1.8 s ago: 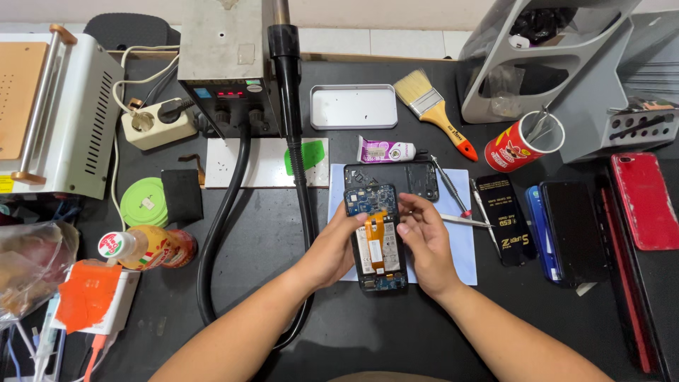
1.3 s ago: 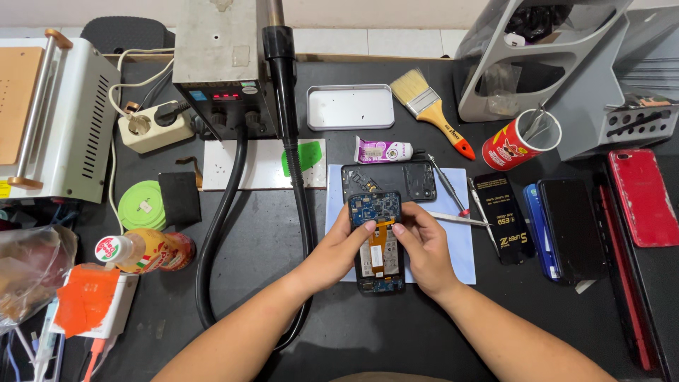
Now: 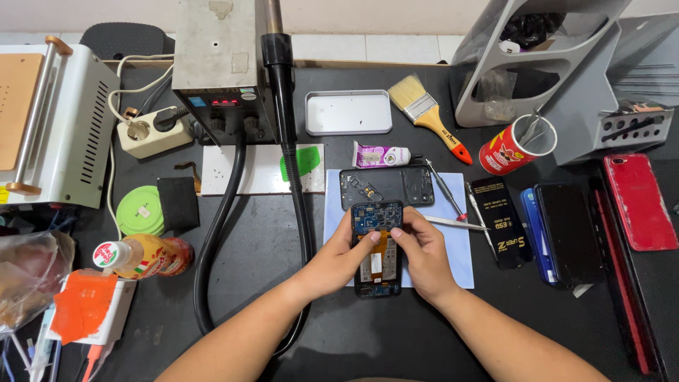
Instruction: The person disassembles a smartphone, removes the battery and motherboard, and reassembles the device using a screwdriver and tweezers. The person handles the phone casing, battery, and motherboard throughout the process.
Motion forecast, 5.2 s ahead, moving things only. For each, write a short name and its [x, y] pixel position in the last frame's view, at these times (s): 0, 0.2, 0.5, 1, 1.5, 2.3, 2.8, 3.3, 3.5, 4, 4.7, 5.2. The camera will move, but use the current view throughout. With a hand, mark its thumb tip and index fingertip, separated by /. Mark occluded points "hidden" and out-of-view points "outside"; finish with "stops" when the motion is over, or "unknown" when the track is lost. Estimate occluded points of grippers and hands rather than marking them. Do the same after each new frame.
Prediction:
opened smartphone with exposed battery: [378, 249] [379, 250] [378, 249] [377, 249] [377, 249] [378, 249] [379, 249] [377, 249] [374, 247] [373, 247] [358, 227] [370, 225]
left hand: [376, 235]/[381, 212] [379, 238]/[383, 218] [379, 239]/[382, 219] [376, 237]/[378, 210] [377, 237]/[380, 213] [377, 239]/[380, 214] [378, 238]/[382, 217] [375, 233]/[378, 214] [369, 229]/[375, 211] [366, 228]/[371, 209] [342, 211]/[347, 191] [348, 212]/[355, 194]
right hand: [393, 232]/[386, 227] [395, 233]/[390, 229] [395, 233]/[393, 233] [393, 233]/[385, 226] [392, 232]/[385, 228] [393, 235]/[386, 226] [396, 233]/[387, 230] [392, 235]/[385, 226] [388, 238]/[384, 216] [388, 241]/[384, 217] [354, 274]/[384, 207] [371, 260]/[388, 207]

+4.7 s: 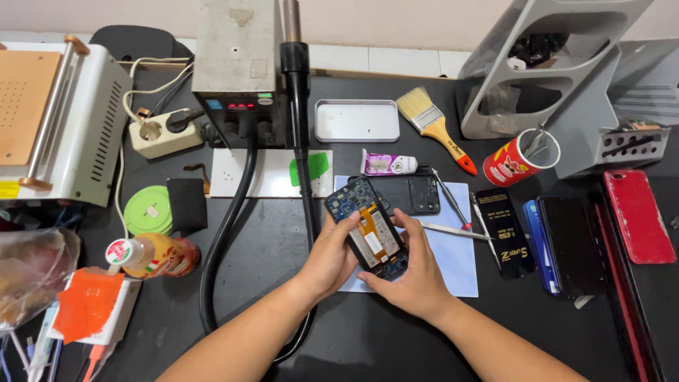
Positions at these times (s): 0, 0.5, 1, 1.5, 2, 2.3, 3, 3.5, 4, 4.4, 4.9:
opened smartphone with exposed battery: [370, 231] [382, 230] [381, 228] [381, 223] [381, 222] [381, 224] [377, 232] [381, 230] [381, 230] [382, 232] [397, 232]
left hand: [355, 215]/[359, 196] [360, 217]/[367, 199] [356, 214]/[363, 201] [359, 216]/[363, 197] [357, 211]/[362, 195] [358, 211]/[363, 197] [355, 215]/[359, 201] [357, 214]/[363, 202] [354, 212]/[365, 206] [358, 212]/[367, 208] [369, 231]/[377, 200]
right hand: [365, 278]/[397, 212] [382, 265]/[401, 212] [386, 265]/[401, 210] [386, 259]/[400, 201] [387, 262]/[401, 205] [386, 264]/[401, 207] [379, 269]/[392, 208] [384, 269]/[399, 208] [385, 272]/[401, 214] [384, 271]/[400, 212] [398, 284]/[409, 213]

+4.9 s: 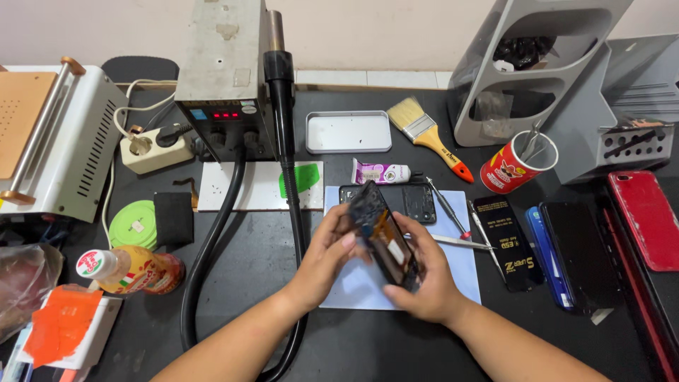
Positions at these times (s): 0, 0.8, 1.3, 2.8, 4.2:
opened smartphone with exposed battery: [383, 237] [387, 252] [391, 249] [362, 216] [368, 216]
left hand: [353, 235]/[363, 205] [353, 234]/[353, 213] [346, 225]/[356, 213] [347, 219]/[354, 197] [356, 236]/[354, 203]
right hand: [385, 291]/[395, 216] [421, 276]/[367, 246] [424, 271]/[371, 254] [406, 248]/[388, 233] [406, 247]/[395, 228]

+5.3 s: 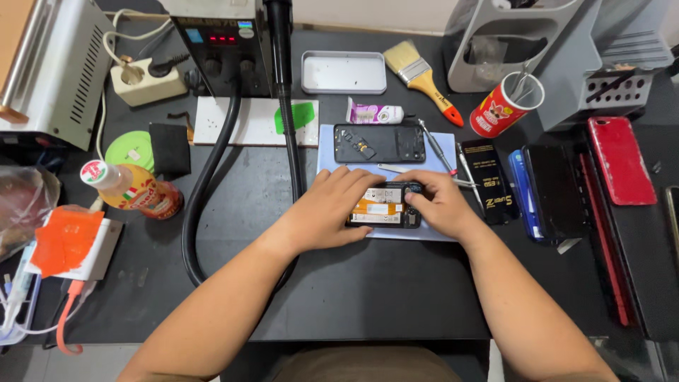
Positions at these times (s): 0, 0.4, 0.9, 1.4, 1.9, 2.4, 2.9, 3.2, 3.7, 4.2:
opened smartphone with exposed battery: [373, 205] [366, 206] [365, 203] [365, 201] [364, 201] [360, 193] stops
small black phone speaker module: [359, 145] [359, 145] [365, 148] [365, 149] [365, 134] [420, 172] [401, 189] [396, 191] stops
left hand: [366, 234]/[379, 180] [363, 232]/[375, 182] [365, 228]/[373, 186] [363, 226]/[371, 187] [365, 227]/[374, 181] [382, 216]/[392, 185] [377, 214]/[390, 178] [378, 214]/[382, 169] [376, 215]/[389, 187] [375, 216]/[389, 190]
right hand: [408, 199]/[396, 186] [400, 175]/[401, 166] [359, 156]/[365, 140] [363, 159]/[367, 138] [377, 141]/[368, 114] [421, 192]/[418, 153] [405, 204]/[401, 171] [400, 206]/[394, 172] [397, 205]/[389, 172] [395, 208]/[389, 173]

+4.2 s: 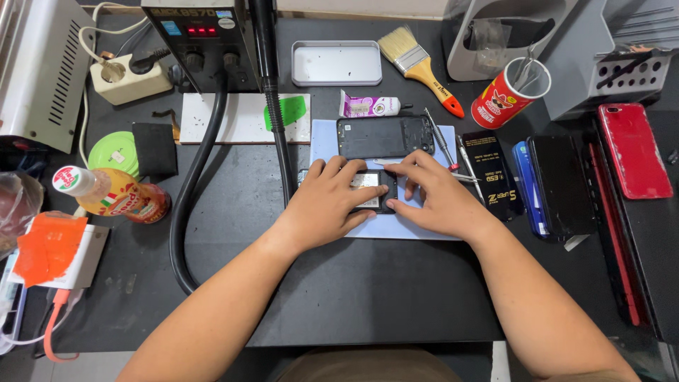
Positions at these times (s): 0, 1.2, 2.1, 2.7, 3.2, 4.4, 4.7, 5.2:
precision screwdriver with red cap: [440, 139] [440, 139] [440, 139] [440, 139] [440, 139] [443, 137] [449, 124] [414, 170]
left hand: [369, 217]/[383, 190] [372, 217]/[383, 189] [373, 217]/[381, 190] [372, 217]/[381, 189] [371, 216]/[380, 189] [373, 216]/[384, 191] [370, 219]/[384, 192] [369, 189]/[357, 159]
right hand: [390, 208]/[383, 171] [398, 200]/[391, 176] [415, 220]/[400, 211] [414, 224]/[392, 214] [408, 228]/[399, 210] [440, 152]/[455, 135] [453, 138]/[458, 123] [430, 169]/[424, 167]

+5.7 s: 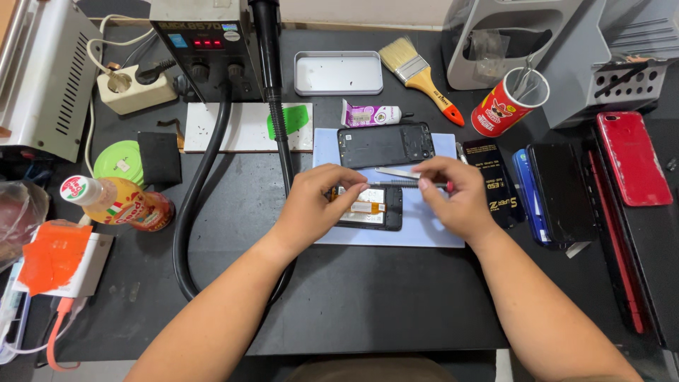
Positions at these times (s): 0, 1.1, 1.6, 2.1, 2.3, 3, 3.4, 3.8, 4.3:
precision screwdriver with red cap: [411, 186] [421, 168] [419, 171] [420, 172] [420, 172] [430, 167] [432, 166] [421, 182] [418, 185]
left hand: [362, 188]/[360, 180] [371, 199]/[362, 195] [371, 200]/[363, 196] [371, 202]/[363, 197] [369, 200]/[363, 195] [339, 176]/[345, 178] [324, 178]/[329, 194] [323, 177]/[321, 197] [323, 182]/[322, 199]
right hand: [421, 183]/[416, 173] [428, 167]/[451, 142] [425, 171]/[448, 147] [425, 172]/[452, 149] [425, 176]/[452, 155] [436, 165]/[470, 142] [437, 165]/[472, 144] [420, 181]/[445, 158] [415, 187]/[436, 167]

